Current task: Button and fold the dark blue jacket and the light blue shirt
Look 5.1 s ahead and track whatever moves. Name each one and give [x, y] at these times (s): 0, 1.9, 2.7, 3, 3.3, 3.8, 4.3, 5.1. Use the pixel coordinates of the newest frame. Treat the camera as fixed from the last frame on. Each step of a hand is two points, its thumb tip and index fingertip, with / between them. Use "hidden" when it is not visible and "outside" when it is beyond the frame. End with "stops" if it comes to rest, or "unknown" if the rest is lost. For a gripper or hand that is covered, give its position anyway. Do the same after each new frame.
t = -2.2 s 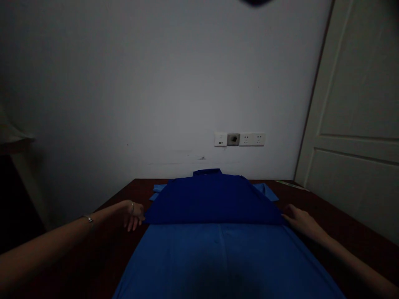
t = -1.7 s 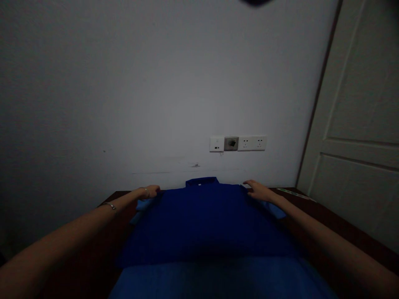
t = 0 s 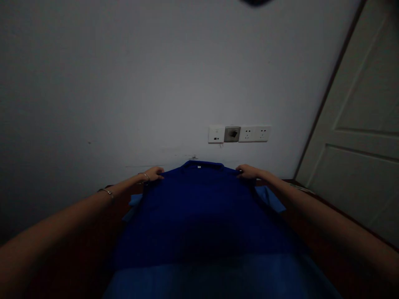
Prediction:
dark blue jacket: [203, 209] outside [370, 279] [331, 234] stops
light blue shirt with reflective stripes: [215, 278] [215, 278] [215, 278] [215, 278] [215, 278] [215, 278] [215, 278] [209, 245]
left hand: [163, 179]/[162, 177] [307, 153]/[308, 150] [282, 182]/[274, 174] [254, 184]/[246, 177] [221, 184]/[215, 178] [192, 190]/[191, 191] [200, 195]/[200, 201] [196, 195]/[196, 195]
right hand: [239, 178]/[236, 176] outside unknown

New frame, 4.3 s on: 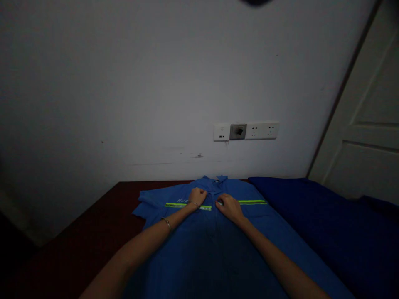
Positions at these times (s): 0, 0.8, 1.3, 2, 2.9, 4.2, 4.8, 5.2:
light blue shirt with reflective stripes: [213, 241] [214, 240] [217, 242] [219, 244] [223, 240] stops
left hand: [205, 192]/[205, 198] [201, 192]/[202, 192] [206, 195]/[207, 197] [209, 205]/[210, 203] [209, 204]/[210, 206] [218, 201]/[220, 197] stops
right hand: [217, 201]/[218, 202] [220, 201]/[220, 201] [221, 201]/[221, 201] [220, 201]/[219, 199] [228, 195]/[226, 194] [225, 197]/[222, 195] stops

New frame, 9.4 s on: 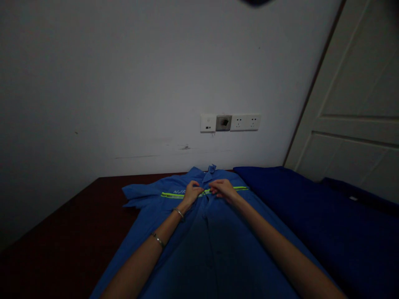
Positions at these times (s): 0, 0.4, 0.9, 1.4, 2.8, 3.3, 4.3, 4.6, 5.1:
left hand: [204, 190]/[199, 186] [203, 190]/[199, 186] [206, 187]/[199, 184] [206, 186]/[200, 184] [208, 193]/[208, 185] [206, 190]/[208, 187] [203, 192]/[205, 192] stops

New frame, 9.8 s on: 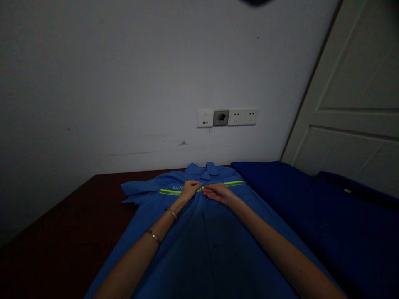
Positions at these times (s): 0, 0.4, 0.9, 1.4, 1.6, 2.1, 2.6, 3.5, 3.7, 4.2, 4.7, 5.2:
left hand: [202, 184]/[203, 187] [203, 185]/[203, 186] [203, 184]/[203, 185] [203, 182]/[202, 185] [202, 182]/[201, 185] [201, 181]/[201, 184] [201, 180]/[201, 183] [189, 168]/[190, 173] [181, 165]/[184, 170] [166, 180]/[168, 188] [165, 188]/[168, 198] [177, 204]/[179, 203]
right hand: [206, 186]/[205, 187] [205, 185]/[205, 186] [206, 186]/[205, 185] [205, 186]/[205, 186] [205, 185]/[205, 186] [205, 186]/[204, 187] [204, 185]/[204, 187] [204, 182]/[206, 184] [199, 184]/[199, 185] [177, 208]/[174, 207] [178, 192]/[175, 192] [179, 190]/[178, 191]

